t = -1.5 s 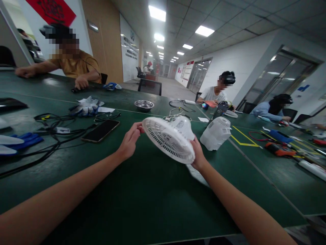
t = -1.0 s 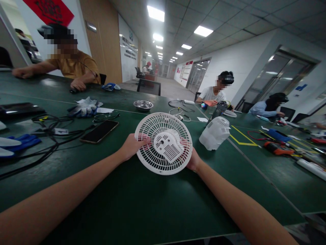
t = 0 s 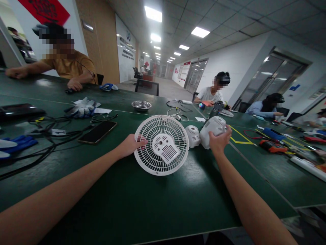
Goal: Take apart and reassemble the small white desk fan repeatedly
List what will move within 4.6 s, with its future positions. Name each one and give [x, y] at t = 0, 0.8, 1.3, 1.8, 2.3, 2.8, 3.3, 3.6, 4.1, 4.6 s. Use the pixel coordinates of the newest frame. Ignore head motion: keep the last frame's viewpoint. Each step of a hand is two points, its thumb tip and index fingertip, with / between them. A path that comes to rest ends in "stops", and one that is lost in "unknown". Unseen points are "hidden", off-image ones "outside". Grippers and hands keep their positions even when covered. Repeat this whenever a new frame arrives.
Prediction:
white round fan grille with motor: [161, 145] [161, 145] [161, 145] [161, 145] [162, 145] [162, 145] [162, 146] [163, 146] [165, 141] [160, 152]
white vented motor cover: hidden hidden hidden [216, 120] [220, 120] [187, 126] [178, 135] [176, 136] [176, 135] [178, 131]
stack of white motor covers: [212, 132] [210, 122] [200, 124] [209, 128] stops
left hand: [149, 141]/[149, 143] [149, 141]/[148, 143] [149, 141]/[148, 144] [149, 141]/[148, 144] [148, 141]/[148, 144] [148, 141]/[148, 144] [148, 141]/[147, 145] [148, 140]/[147, 145] [146, 137]/[147, 138] [137, 127]/[148, 139]
right hand: [211, 132]/[226, 125] [201, 129]/[215, 127] [195, 132]/[205, 130] [208, 130]/[223, 125] [213, 127]/[227, 123] [187, 136]/[195, 128] [181, 140]/[185, 134] [179, 141]/[176, 142] [180, 139]/[175, 139] [174, 148]/[183, 135]

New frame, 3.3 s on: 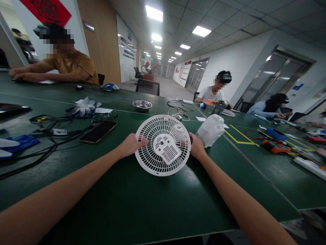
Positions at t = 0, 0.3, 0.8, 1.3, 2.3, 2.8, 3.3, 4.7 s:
white round fan grille with motor: [163, 146] [164, 146] [166, 141] [160, 152] [156, 156] [156, 156] [156, 156] [153, 168]
white vented motor cover: [179, 135] [177, 136] [177, 135] [179, 132] [182, 133] [178, 129] [167, 139] [164, 146]
left hand: [149, 141]/[148, 145] [149, 140]/[148, 145] [147, 137]/[148, 138] [138, 126]/[149, 139] [146, 137]/[149, 140] [146, 137]/[148, 140] [146, 135]/[146, 128] [158, 159]/[159, 143]
right hand: [182, 141]/[186, 134] [180, 141]/[177, 142] [181, 139]/[176, 139] [175, 148]/[184, 136] [188, 134]/[188, 132] [182, 139]/[186, 129] [172, 152]/[178, 133] [171, 158]/[173, 135]

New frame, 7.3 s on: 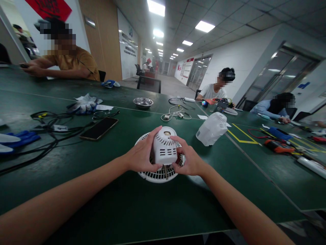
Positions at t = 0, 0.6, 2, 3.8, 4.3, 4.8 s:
white round fan grille with motor: [158, 161] [158, 156] [168, 143] stops
white vented motor cover: [166, 146] [166, 142] [195, 129] [198, 137] stops
stack of white motor covers: [212, 129] [212, 129] [212, 129] [225, 116] [205, 121] [209, 125]
left hand: [161, 166]/[161, 125] [163, 155]/[160, 126] [153, 139]/[153, 142] stops
right hand: [173, 166]/[170, 137] [169, 159]/[175, 129] [193, 134]/[198, 123] [212, 125]/[226, 124] [199, 131]/[212, 125] unknown

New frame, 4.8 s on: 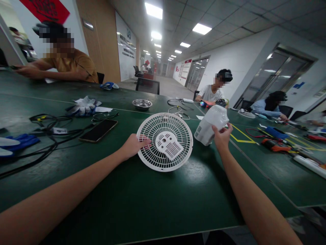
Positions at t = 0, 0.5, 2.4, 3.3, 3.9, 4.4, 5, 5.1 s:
white round fan grille with motor: [165, 142] [165, 142] [167, 146] [162, 155] stops
white vented motor cover: hidden [221, 114] [183, 133] [183, 133] [183, 130] [169, 138] stops
stack of white motor covers: [207, 125] [211, 130] stops
left hand: [151, 140]/[151, 142] [152, 140]/[151, 141] [149, 138]/[148, 136] [161, 155]/[162, 138] [161, 154]/[161, 135] [161, 154]/[160, 137] stops

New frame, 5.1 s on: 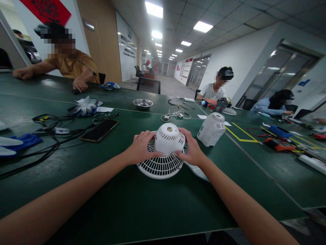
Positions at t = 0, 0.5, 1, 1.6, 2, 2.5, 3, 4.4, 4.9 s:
white round fan grille with motor: [160, 157] [158, 160] [157, 165] [157, 164] [159, 158] [160, 156] [160, 155] [164, 140] [164, 145]
white vented motor cover: [170, 140] [169, 142] [169, 144] [169, 145] [168, 141] [165, 143] [165, 145] [172, 136] [193, 125]
left hand: [161, 153]/[158, 137] [160, 153]/[160, 139] [160, 156]/[160, 142] [160, 155]/[159, 145] [157, 148]/[160, 134] [161, 161]/[162, 127] [161, 160]/[163, 131] [147, 131]/[148, 130] [150, 135]/[150, 136]
right hand: [175, 152]/[177, 129] [176, 154]/[177, 130] [170, 156]/[174, 129] [170, 155]/[174, 129] [167, 155]/[175, 127] [171, 159]/[173, 130] [172, 160]/[171, 133] [183, 135]/[171, 138] [191, 134]/[199, 121]

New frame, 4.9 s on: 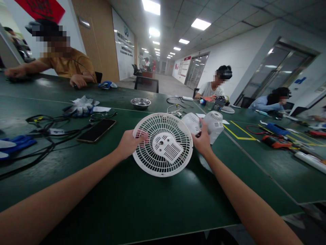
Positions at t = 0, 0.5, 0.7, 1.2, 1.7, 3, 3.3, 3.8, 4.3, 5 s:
white round fan grille with motor: [162, 144] [158, 142] [158, 142] [158, 142] [158, 142] [158, 142] [158, 142] [159, 142] [159, 140] [158, 153]
white vented motor cover: [191, 125] [191, 131] [191, 134] [191, 134] [191, 134] [191, 134] hidden hidden hidden hidden
white vented motor cover: hidden hidden hidden hidden hidden [219, 115] [192, 120] [176, 133] [177, 133] [180, 131]
stack of white motor covers: [212, 127] [212, 127] [212, 127] [209, 125] [205, 120] [207, 127] stops
left hand: [148, 135]/[148, 136] [145, 134]/[144, 134] [145, 134]/[144, 134] [144, 134]/[144, 134] [145, 134]/[144, 134] [144, 134]/[144, 134] [144, 134]/[144, 134] [144, 134]/[144, 134] [141, 130]/[139, 129] [149, 141]/[153, 133]
right hand: [189, 133]/[197, 120] [190, 138]/[195, 126] [199, 130]/[205, 120] [202, 132]/[216, 128] [198, 125]/[213, 122] [210, 125]/[226, 119] [191, 132]/[203, 121] [178, 141]/[184, 131] [177, 139]/[168, 139] [171, 150]/[176, 137]

